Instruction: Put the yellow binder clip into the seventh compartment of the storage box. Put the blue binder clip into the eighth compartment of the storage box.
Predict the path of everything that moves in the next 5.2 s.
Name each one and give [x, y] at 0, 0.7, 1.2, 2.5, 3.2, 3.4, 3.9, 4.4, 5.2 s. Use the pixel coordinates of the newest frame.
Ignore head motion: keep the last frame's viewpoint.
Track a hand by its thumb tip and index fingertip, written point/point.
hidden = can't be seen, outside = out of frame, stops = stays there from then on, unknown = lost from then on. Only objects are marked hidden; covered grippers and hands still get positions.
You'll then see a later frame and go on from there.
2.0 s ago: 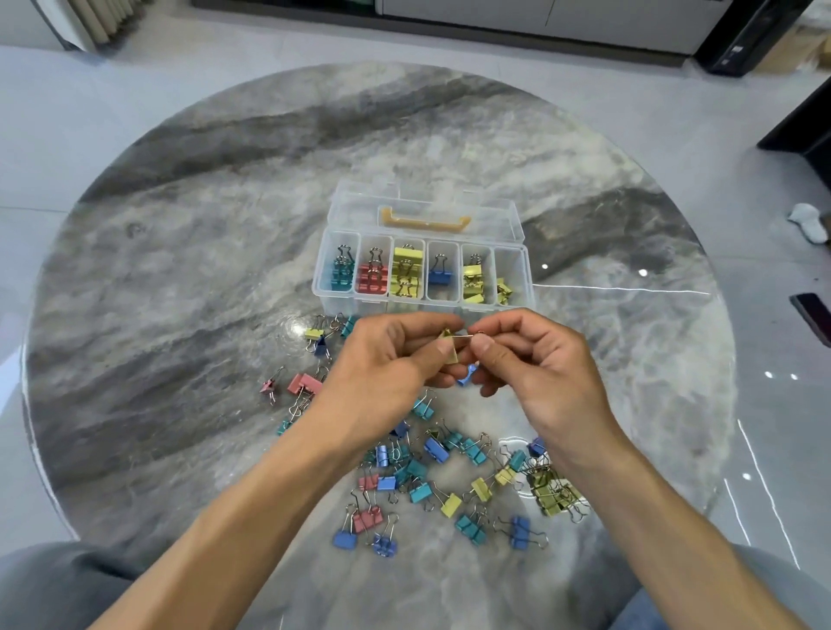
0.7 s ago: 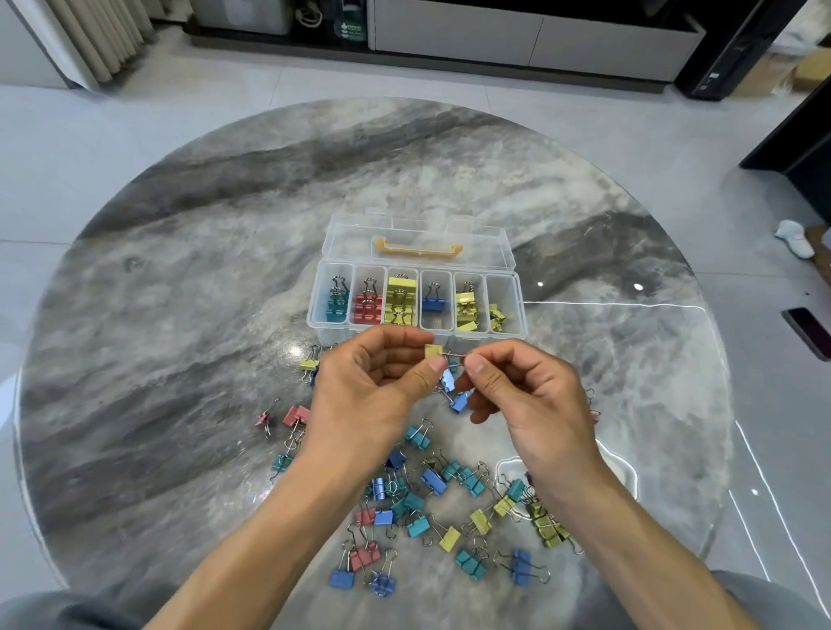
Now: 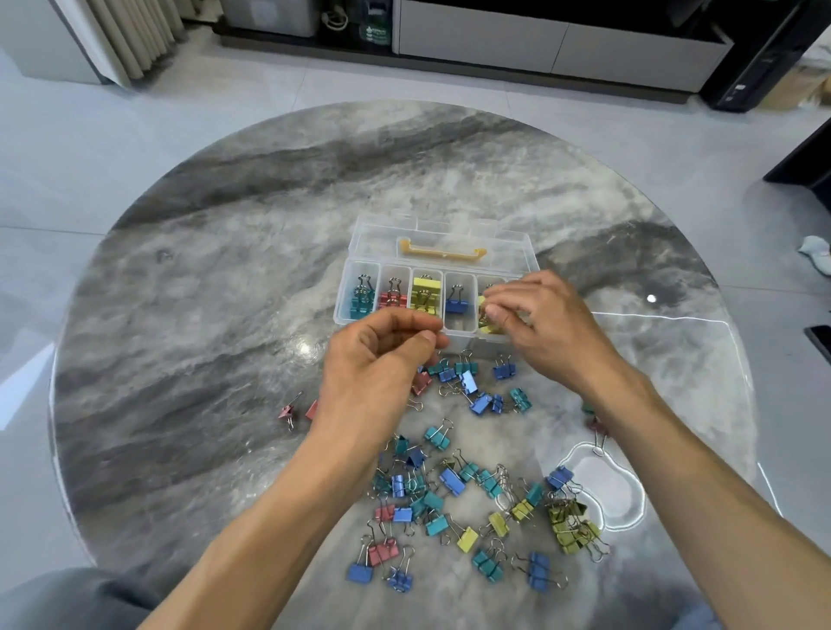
yellow binder clip: [522, 510] [522, 510] [522, 510] [518, 490] [492, 426] [489, 402] [485, 391] [482, 381] [490, 319]
left hand: [427, 340]/[442, 326] [413, 331]/[428, 318] [412, 331]/[431, 320] [460, 399]/[479, 399] [497, 407]/[491, 388] [490, 389]/[485, 378] [488, 382]/[488, 367] [481, 388]/[485, 357] [457, 357]/[459, 339]
right hand: [495, 303]/[491, 313] [515, 356]/[512, 367] [530, 347]/[528, 358] [517, 496]/[512, 485] [483, 397]/[479, 384] [494, 394]/[493, 372] [502, 374]/[483, 377] [497, 363]/[497, 352] [549, 335]/[546, 337]

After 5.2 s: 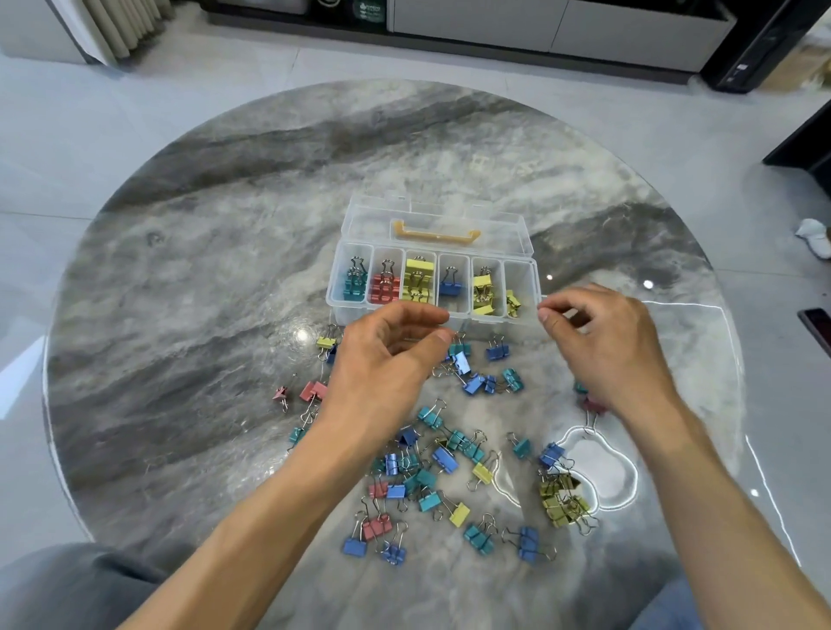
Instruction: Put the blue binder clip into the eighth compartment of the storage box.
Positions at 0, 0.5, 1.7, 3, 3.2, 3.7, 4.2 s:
yellow binder clip: hidden hidden [511, 412] [505, 396] [514, 400] [535, 364] [482, 287]
left hand: [449, 337]/[451, 320] [458, 354]/[466, 342] [520, 421]/[524, 405] [520, 410]/[513, 415] [519, 410]/[517, 413] [499, 385]/[515, 372] [492, 388]/[507, 380]
right hand: [541, 316]/[539, 318] [567, 487]/[583, 453] [519, 422]/[537, 414] [515, 383]/[507, 396] [525, 381]/[511, 403] [539, 367]/[536, 363] [491, 297]/[483, 275]

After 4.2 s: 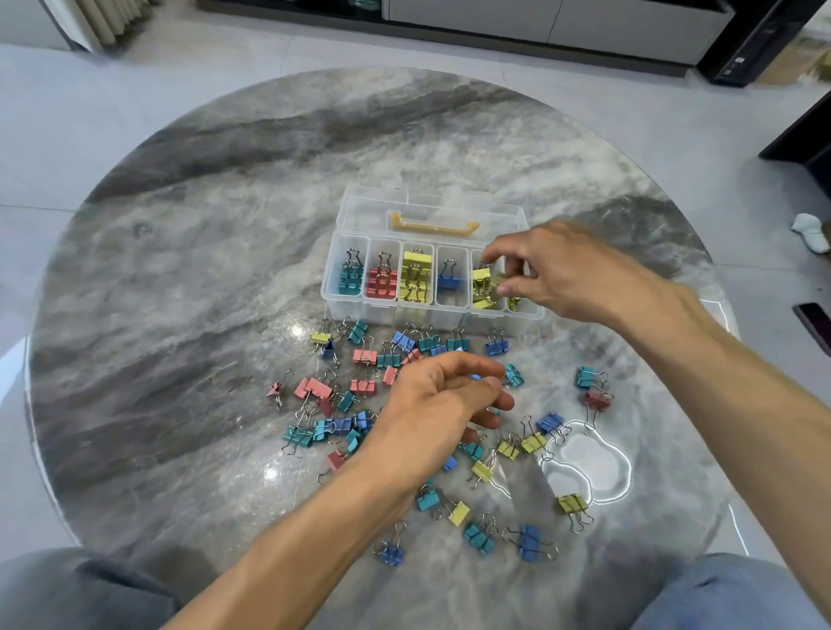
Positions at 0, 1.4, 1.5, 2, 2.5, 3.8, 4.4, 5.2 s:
yellow binder clip: [532, 443] [518, 438] [506, 431] [492, 398] [472, 353] [480, 267] [483, 288] [505, 244]
left hand: [494, 382]/[509, 374] [477, 373]/[492, 366] [477, 373]/[492, 367] [494, 369]/[507, 370] [471, 356]/[492, 354] [477, 371]/[485, 354] stops
right hand: [491, 289]/[483, 266] [531, 446]/[526, 439] [518, 431]/[528, 435] [499, 365]/[497, 372] [470, 376]/[470, 356] [484, 256]/[478, 257] [484, 290]/[488, 285] [494, 257]/[500, 242]

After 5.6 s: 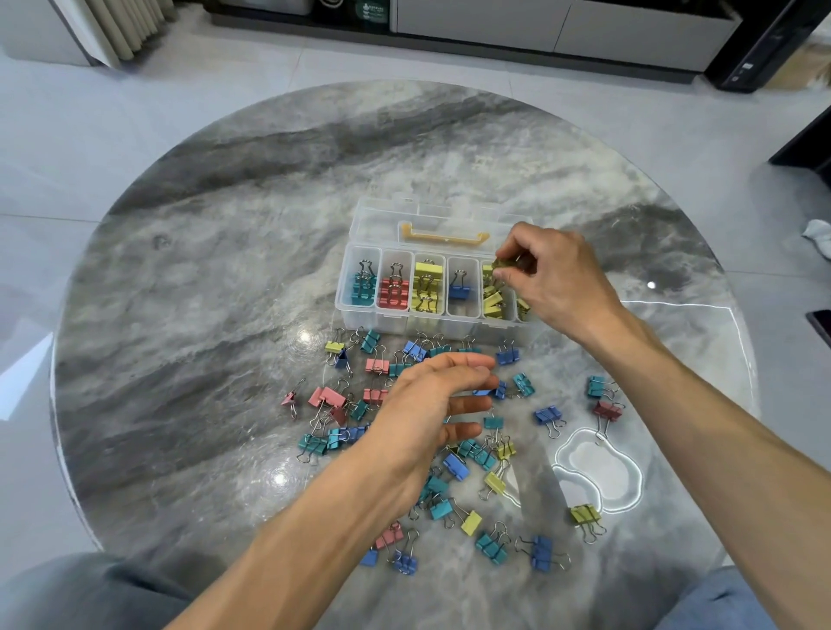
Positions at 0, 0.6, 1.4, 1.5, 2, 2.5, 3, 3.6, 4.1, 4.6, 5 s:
yellow binder clip: [500, 271] [494, 282] [495, 283] [492, 274] [480, 327] [475, 357] [497, 363] [497, 304] [490, 302] [494, 309] [494, 309]
left hand: [487, 374]/[500, 362] [487, 373]/[500, 362] [486, 374]/[499, 362] [485, 374]/[498, 363] [477, 354]/[485, 346] [486, 364]/[490, 335] [514, 373]/[485, 370] [476, 372]/[490, 359] [482, 373]/[495, 364] [480, 368]/[493, 362] [474, 375]/[486, 368]
right hand: [496, 268]/[503, 258] [499, 283]/[503, 273] [501, 271]/[496, 260] [503, 270]/[500, 269] [502, 346]/[507, 342] [484, 368]/[479, 356] [507, 377]/[500, 379] [494, 307]/[500, 307] [493, 287]/[487, 279] [526, 288]/[515, 284] [552, 422]/[542, 410]

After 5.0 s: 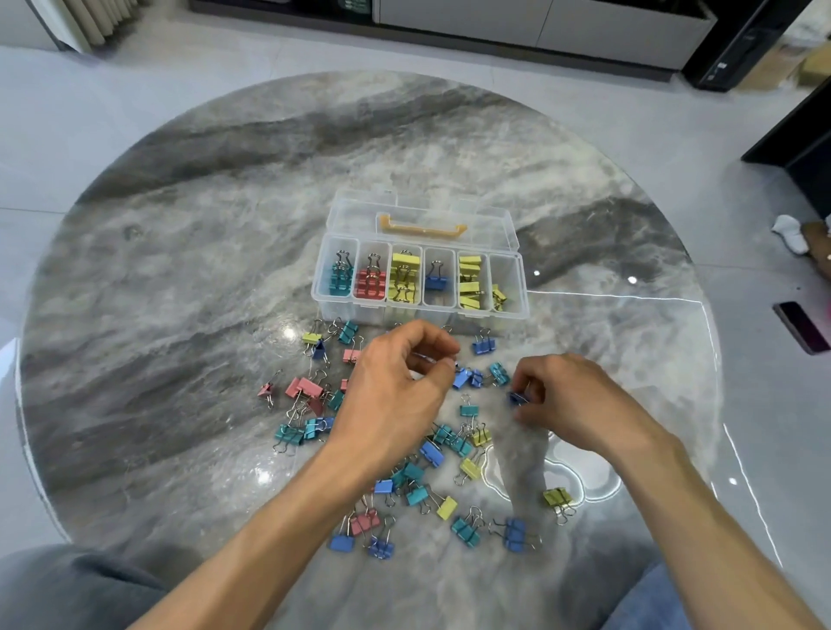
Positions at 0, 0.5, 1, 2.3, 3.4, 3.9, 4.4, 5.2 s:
blue binder clip: [518, 397] [475, 330] [459, 337] [455, 359] [470, 271] [439, 279] [432, 285] [432, 285]
blue binder clip: hidden hidden hidden hidden [446, 357] [446, 357] [446, 357] [440, 338]
left hand: [449, 362]/[460, 355] [463, 341]/[465, 339] [448, 314]/[463, 333] [457, 339]/[468, 300] [381, 294]/[393, 285] [365, 277]/[379, 265] [360, 283]/[375, 270] [440, 339]/[448, 331]
right hand: [527, 408]/[517, 397] [482, 345]/[480, 349] [469, 353]/[471, 365] [482, 337]/[481, 354] [495, 272]/[493, 271] [443, 267]/[443, 275] [441, 351]/[448, 336] [450, 339]/[443, 336]

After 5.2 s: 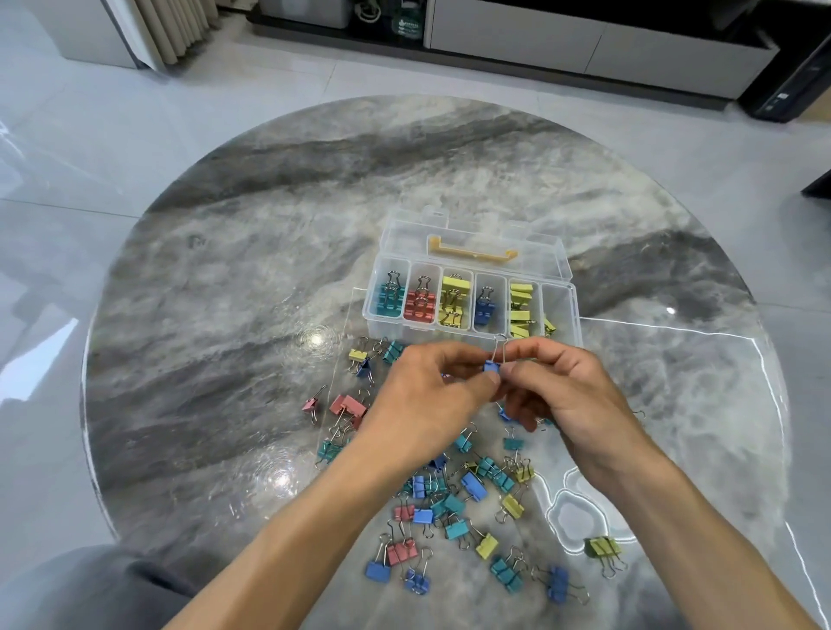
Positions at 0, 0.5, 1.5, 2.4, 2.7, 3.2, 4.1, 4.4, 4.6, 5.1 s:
blue binder clip: [491, 368] [501, 332] [487, 321] [487, 321] hidden hidden hidden hidden hidden hidden
blue binder clip: [504, 413] [504, 413] [512, 412] [499, 338] [483, 315] stops
blue binder clip: [474, 381] [474, 381] [474, 381] [474, 381] [474, 381] [474, 381] [474, 381] [465, 372] [471, 360] [506, 341]
left hand: [495, 371]/[503, 363] [482, 352]/[489, 336] [450, 336]/[460, 328] [470, 334]/[466, 309] [419, 290]/[424, 277] [427, 290]/[435, 283] [410, 285]/[419, 278] [420, 296]/[431, 291] [475, 341]/[479, 341] [499, 364]/[509, 346]
right hand: [502, 370]/[495, 366] [525, 329]/[529, 323] [496, 414]/[508, 408] [521, 328]/[525, 325] [497, 304]/[497, 307] [495, 298]/[499, 301] [464, 385]/[472, 364] [469, 372]/[486, 394] [481, 355]/[482, 382] [511, 350]/[504, 373]

